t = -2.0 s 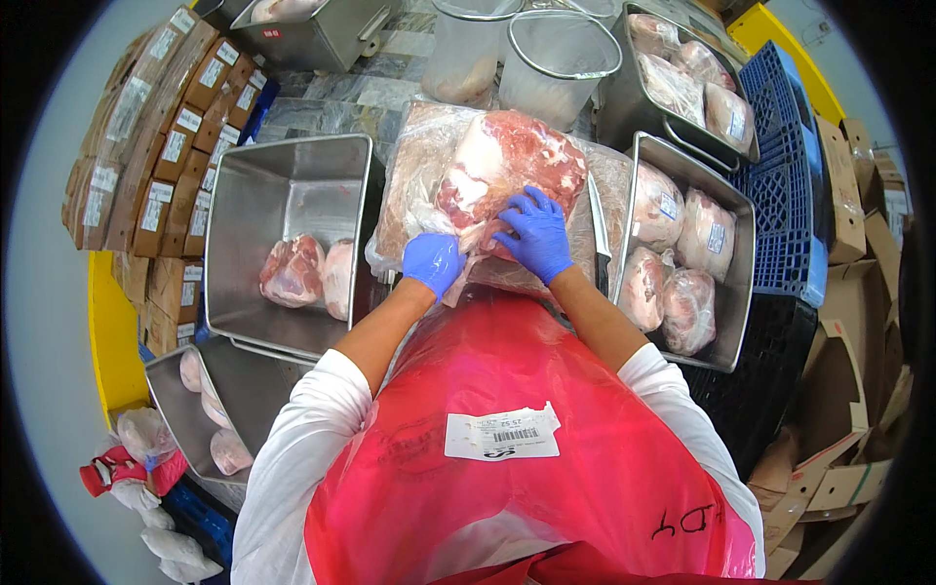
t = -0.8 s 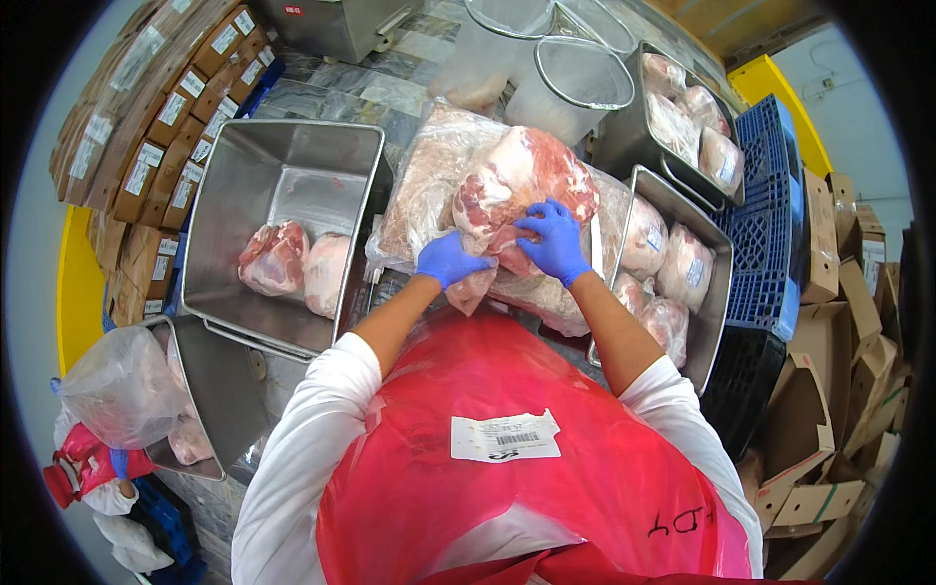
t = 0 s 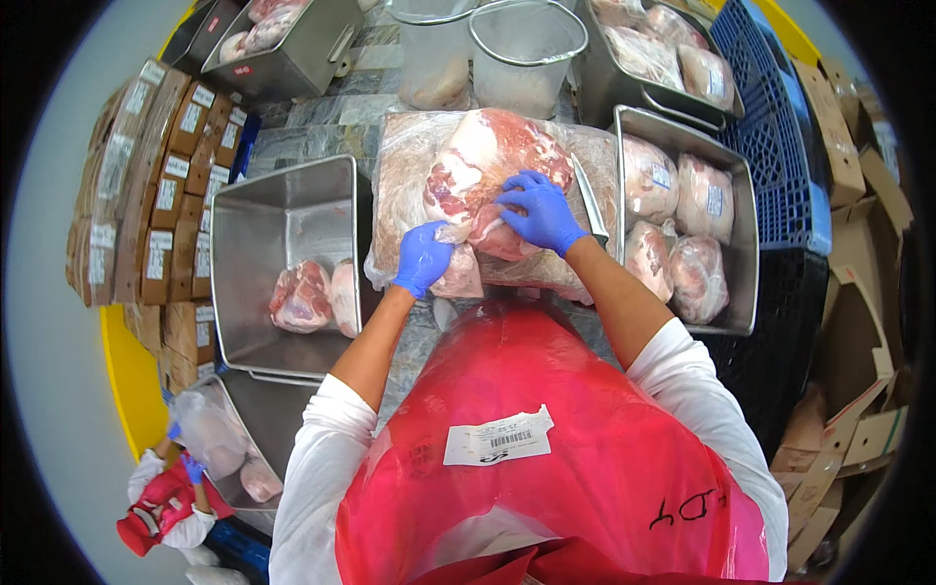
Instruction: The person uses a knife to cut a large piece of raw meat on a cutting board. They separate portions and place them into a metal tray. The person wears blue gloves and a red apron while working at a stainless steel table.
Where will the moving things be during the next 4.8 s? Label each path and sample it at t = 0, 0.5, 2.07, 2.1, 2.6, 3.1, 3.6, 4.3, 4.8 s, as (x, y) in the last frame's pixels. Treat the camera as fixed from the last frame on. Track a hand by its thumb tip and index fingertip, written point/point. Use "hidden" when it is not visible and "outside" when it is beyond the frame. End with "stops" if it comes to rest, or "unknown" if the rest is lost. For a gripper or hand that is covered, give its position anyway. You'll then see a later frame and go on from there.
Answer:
large raw pork leg: (497, 175) (496, 198) (472, 168) (475, 168) (486, 175) (476, 169) stops
clear plastic meat wrapper: (458, 266) (478, 230) (548, 276) (552, 276) (522, 251) (527, 252) (544, 246) (546, 253) (556, 254)
left hand: (450, 237)/(454, 232) (477, 178)/(491, 175) (562, 255)/(562, 231) (565, 262)/(568, 234) (526, 200)/(547, 161) (527, 201)/(538, 167) (530, 196)/(532, 164) (525, 188)/(527, 155) (518, 180)/(515, 139)
right hand: (505, 214)/(499, 202) (530, 238)/(537, 188) (536, 197)/(541, 182) (543, 206)/(553, 186) (544, 240)/(554, 218) (534, 208)/(534, 215) (533, 210)/(530, 217) (512, 253)/(517, 240) (587, 252)/(595, 245)

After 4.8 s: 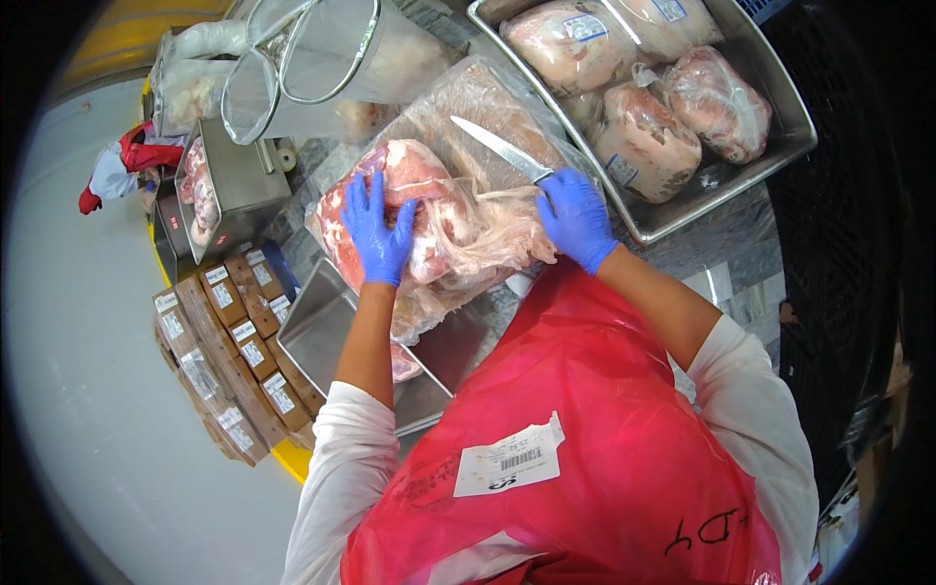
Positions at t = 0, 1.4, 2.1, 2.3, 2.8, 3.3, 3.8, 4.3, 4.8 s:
large raw pork leg: (392, 215) (425, 190) (411, 187) (408, 191) (408, 200) (395, 215) stops
black-handled knife: (529, 165) (531, 251) (474, 253) (465, 239) (504, 195) (545, 215) (544, 214) (525, 214) (507, 194)
clear plastic meat wrapper: (500, 234) (500, 234) (500, 234) (500, 234) (500, 234) (500, 234) (510, 249) (484, 267) (495, 268)
left hand: (413, 204)/(379, 174) (367, 185)/(338, 192) (358, 184)/(331, 192) (354, 193)/(328, 200) (354, 195)/(326, 199) (347, 215)/(324, 219) (468, 260)/(478, 270) (424, 277)/(431, 268) (443, 270)/(434, 272)
right hand: (540, 204)/(544, 189) (610, 282)/(582, 241) (543, 280)/(513, 244) (533, 253)/(512, 224) (569, 182)/(537, 156) (599, 213)/(573, 188) (611, 219)/(594, 190) (599, 219)/(577, 185) (580, 208)/(560, 172)

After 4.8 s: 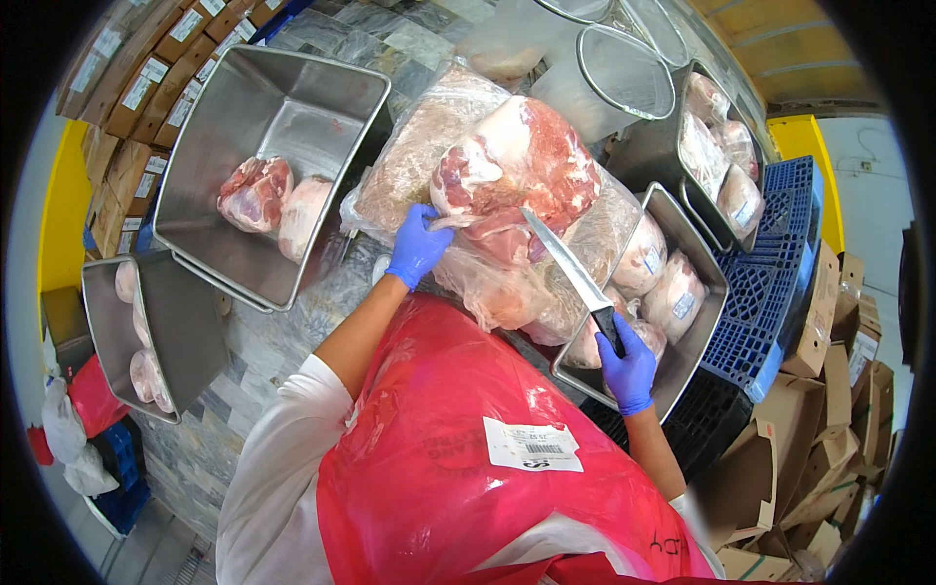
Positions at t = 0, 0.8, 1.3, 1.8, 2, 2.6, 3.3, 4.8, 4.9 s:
large raw pork leg: (515, 175) (515, 175) (515, 175) (515, 175) (512, 211) (530, 198) (557, 198) (536, 158) (519, 161)
black-handled knife: (582, 282) (579, 255) stops
clear plastic meat wrapper: (491, 285) (479, 292) (457, 304) (420, 268) (444, 284) (499, 271) (539, 238) (457, 177) (438, 190)
left hand: (454, 234)/(435, 220) (444, 237)/(443, 221) (494, 269)/(490, 254) (446, 242)/(439, 236) (469, 245)/(470, 241) (505, 217)/(515, 219) (582, 175)/(582, 181) (488, 107)/(471, 91) (462, 112)/(444, 99)
right hand: (600, 338)/(616, 315) (545, 282)/(571, 254) (477, 287)/(466, 278) (528, 283)/(543, 266) (521, 294)/(558, 246) (535, 249)/(554, 201) (534, 244)/(568, 192) (579, 131)/(598, 113) (554, 127)/(578, 106)

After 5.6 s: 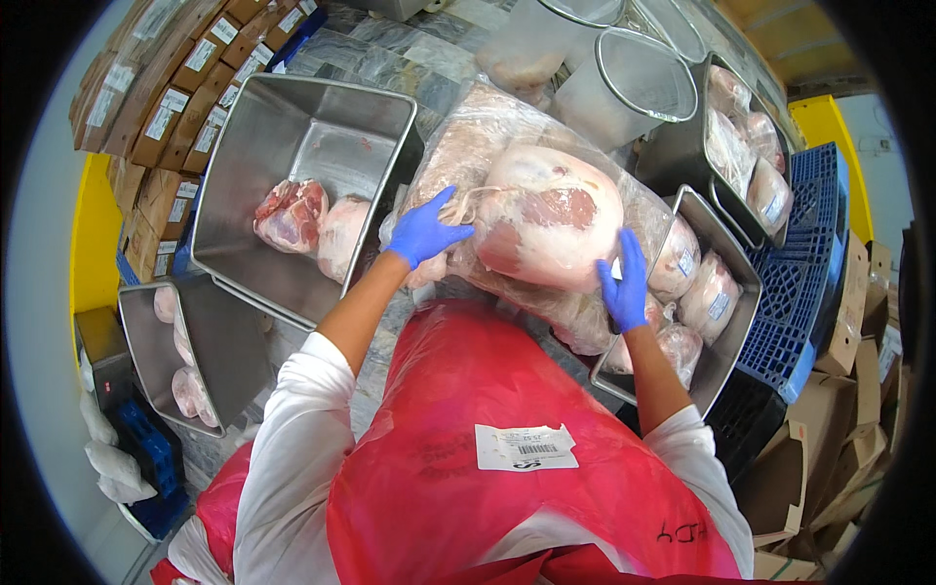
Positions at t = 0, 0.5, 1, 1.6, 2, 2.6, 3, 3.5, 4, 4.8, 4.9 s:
black-handled knife: (616, 269) (608, 277) (640, 291) (532, 255) (511, 224) (585, 277) (567, 285) (518, 248) (484, 226) (589, 246) (595, 250)
clear plastic meat wrapper: (426, 260) (433, 255) (440, 265) (456, 265) (438, 269) (464, 267) (437, 268) (449, 263) (454, 265) (449, 269) (444, 270)
left hand: (468, 233)/(449, 188) (471, 212)/(461, 202) (482, 234)/(466, 223) (487, 215)/(486, 216) (482, 226)/(484, 228) (468, 216)/(470, 220) (469, 230)/(470, 202) (475, 207)/(477, 213) stops
right hand: (597, 265)/(623, 233) (601, 301)/(616, 290) (645, 355)/(662, 331) (560, 303)/(556, 273) (517, 245)/(526, 238) (608, 333)/(597, 297) (589, 354)/(579, 310) (534, 288)/(537, 261) (490, 245)/(506, 237) (629, 293)/(607, 258) (631, 297)/(612, 265)

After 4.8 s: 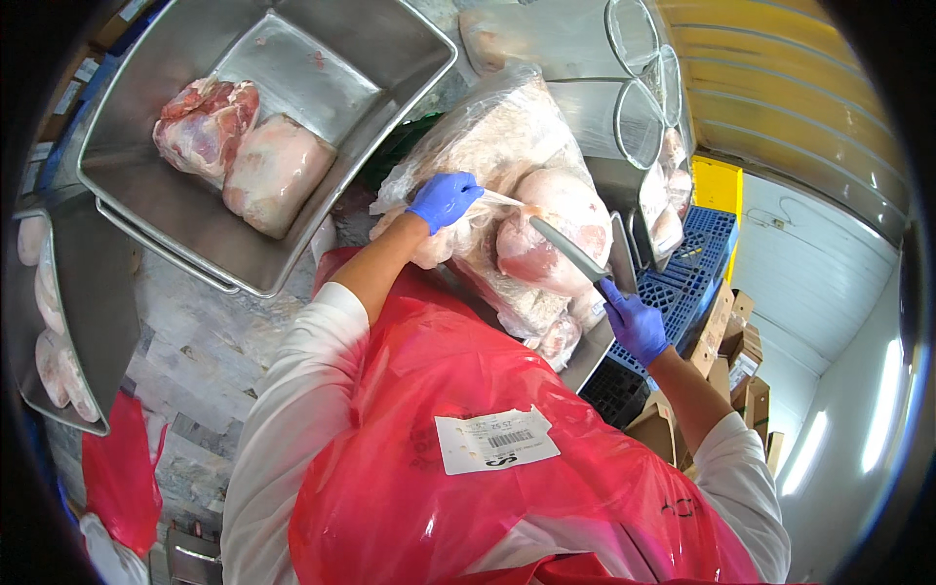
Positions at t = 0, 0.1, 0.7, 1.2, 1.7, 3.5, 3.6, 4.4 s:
black-handled knife: (582, 262) (580, 264) (565, 287) (575, 241) (566, 205) (590, 243) (587, 241) (588, 275)
left hand: (480, 192)/(470, 193) (483, 197)/(476, 188) (501, 218)/(489, 207) (507, 201)/(501, 204) (513, 200)/(509, 201) (510, 232)/(502, 230) (509, 232)/(502, 230) (495, 249)/(484, 248)
right hand: (609, 308)/(603, 280) (603, 309)/(599, 283) (570, 338)/(578, 310) (617, 284)/(609, 263) (604, 212)/(600, 205) (629, 282)/(621, 255) (627, 283)/(620, 255) (611, 321)/(613, 289)

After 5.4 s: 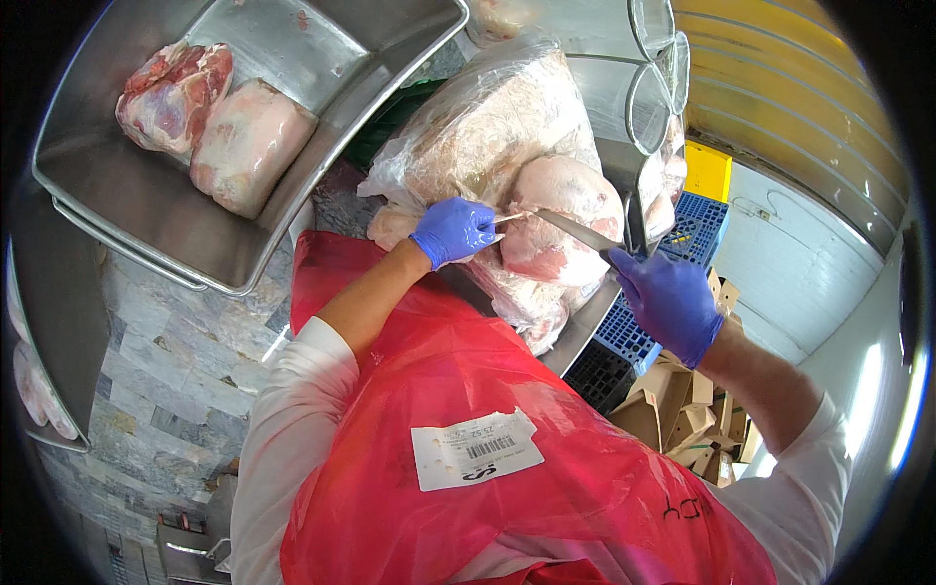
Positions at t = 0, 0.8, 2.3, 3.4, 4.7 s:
large raw pork leg: (563, 219) (563, 219) (563, 219) (563, 219) (541, 234)
black-handled knife: (597, 241) (591, 264) (612, 238) (626, 272) (605, 219)
clear plastic meat wrapper: (399, 230) (409, 232) (442, 245) (412, 223) (418, 219)
left hand: (494, 232)/(483, 229) (489, 229)/(476, 228) (477, 197)/(465, 206) (454, 160)/(449, 166) (482, 201)/(500, 167)
right hand: (630, 282)/(620, 257) (617, 314)/(613, 285) (657, 267)/(655, 249) (632, 306)/(634, 297) (538, 292)/(580, 272)

